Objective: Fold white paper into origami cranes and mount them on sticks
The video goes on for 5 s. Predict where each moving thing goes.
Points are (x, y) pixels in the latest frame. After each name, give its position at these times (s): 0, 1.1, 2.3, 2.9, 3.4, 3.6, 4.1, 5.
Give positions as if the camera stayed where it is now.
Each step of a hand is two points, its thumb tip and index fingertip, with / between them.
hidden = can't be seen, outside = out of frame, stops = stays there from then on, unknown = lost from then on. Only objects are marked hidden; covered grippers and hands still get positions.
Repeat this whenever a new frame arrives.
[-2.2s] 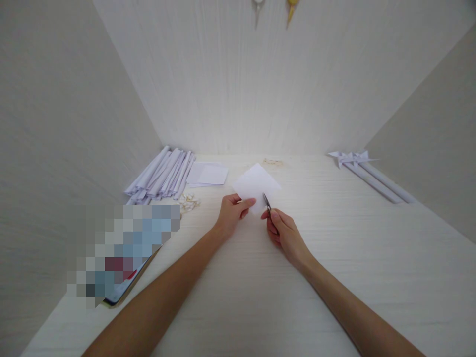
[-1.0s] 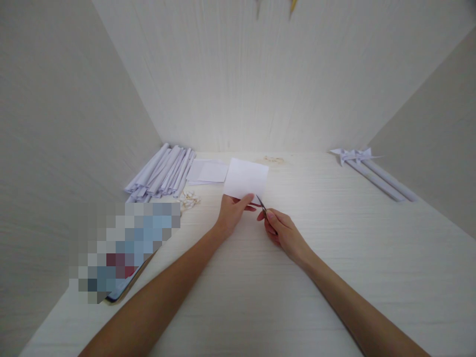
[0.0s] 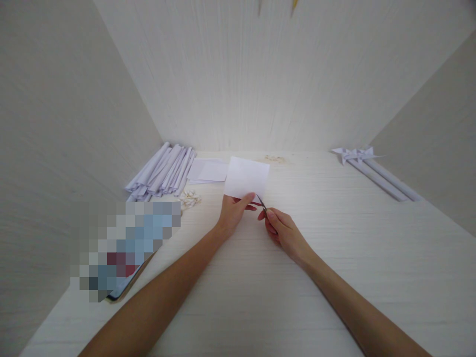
white paper square: (247, 179) (247, 180) (248, 180) (250, 182) (254, 186) stops

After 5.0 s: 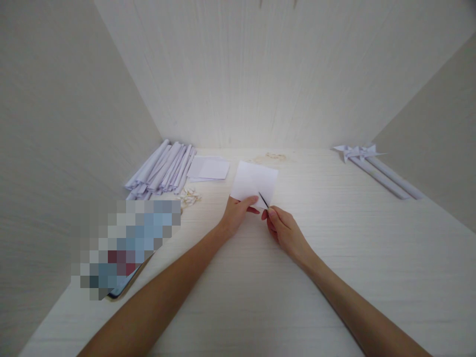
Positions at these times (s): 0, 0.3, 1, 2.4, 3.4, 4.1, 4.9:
white paper square: (255, 184) (256, 185) (258, 186) (258, 187) (253, 173) (245, 172) (250, 174)
left hand: (260, 197)/(258, 193) (261, 198)/(260, 197) (262, 200)/(263, 205) (254, 192)/(251, 192) (245, 182)/(240, 188) (255, 188)/(256, 190) (259, 191)/(260, 194)

